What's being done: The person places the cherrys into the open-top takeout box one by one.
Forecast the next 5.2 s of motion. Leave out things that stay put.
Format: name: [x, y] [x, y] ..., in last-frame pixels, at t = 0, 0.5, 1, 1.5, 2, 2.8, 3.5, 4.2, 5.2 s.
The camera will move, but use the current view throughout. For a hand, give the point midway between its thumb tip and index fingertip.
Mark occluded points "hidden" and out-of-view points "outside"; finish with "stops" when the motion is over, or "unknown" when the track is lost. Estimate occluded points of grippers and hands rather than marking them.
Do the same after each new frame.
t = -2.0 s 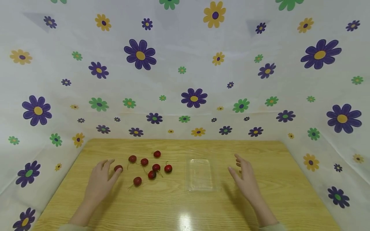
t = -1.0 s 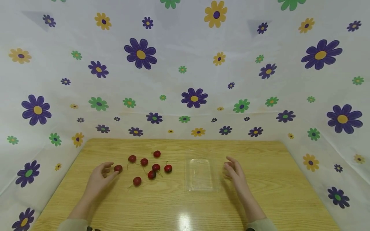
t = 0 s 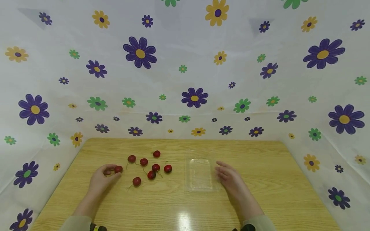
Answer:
red cherry: [119, 169] [118, 169] [118, 169] [119, 167] [127, 164] [146, 158] [167, 157] [185, 162] [199, 174]
left hand: [123, 168] [123, 168] [122, 168] [123, 166] [131, 161] [150, 156] [169, 155] [187, 160] [201, 172]

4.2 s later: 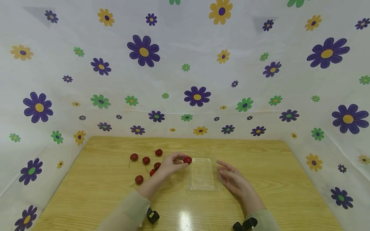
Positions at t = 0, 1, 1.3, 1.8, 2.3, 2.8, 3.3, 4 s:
red cherry: [187, 160] [202, 172] [202, 176] [196, 182] stops
left hand: [189, 159] [203, 171] [203, 175] [202, 175] [203, 174] [201, 170] [192, 166] [176, 161]

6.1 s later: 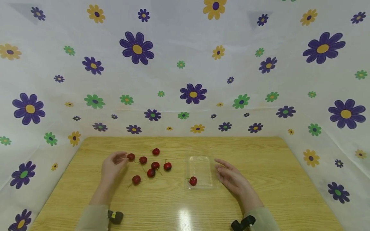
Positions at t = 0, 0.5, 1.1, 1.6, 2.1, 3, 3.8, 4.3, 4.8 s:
red cherry: [131, 157] [131, 157] [131, 157] [131, 157] [131, 157] [130, 157] [136, 156] [141, 152] [149, 152]
left hand: [130, 155] [128, 152] [132, 153] [133, 155] [134, 156] [134, 155] [139, 154] [144, 150] [152, 150]

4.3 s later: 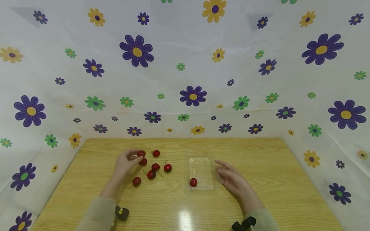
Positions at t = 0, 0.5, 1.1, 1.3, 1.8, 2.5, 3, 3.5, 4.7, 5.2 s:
red cherry: [141, 154] [149, 154] [160, 154] [164, 154] [175, 156] [195, 160] [199, 165] [201, 170] [207, 176] [207, 176]
left hand: [144, 153] [152, 152] [162, 153] [165, 153] [176, 154] [195, 159] [200, 163] [201, 169] [200, 167] [192, 166]

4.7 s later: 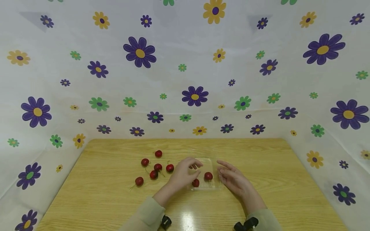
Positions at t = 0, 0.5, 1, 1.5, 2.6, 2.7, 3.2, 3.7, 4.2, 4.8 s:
left hand: [202, 167] [194, 166] [187, 167] [174, 167] [146, 169] [145, 169] [143, 175] [144, 179] [144, 178] [145, 174]

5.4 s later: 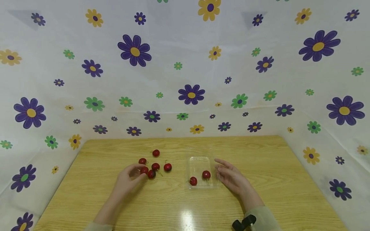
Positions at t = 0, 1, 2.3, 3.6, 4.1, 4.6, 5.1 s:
red cherry: [145, 171] [162, 167] [190, 167] [199, 174] [201, 178] [196, 175] [196, 175]
left hand: [148, 168] [165, 165] [192, 165] [202, 173] stops

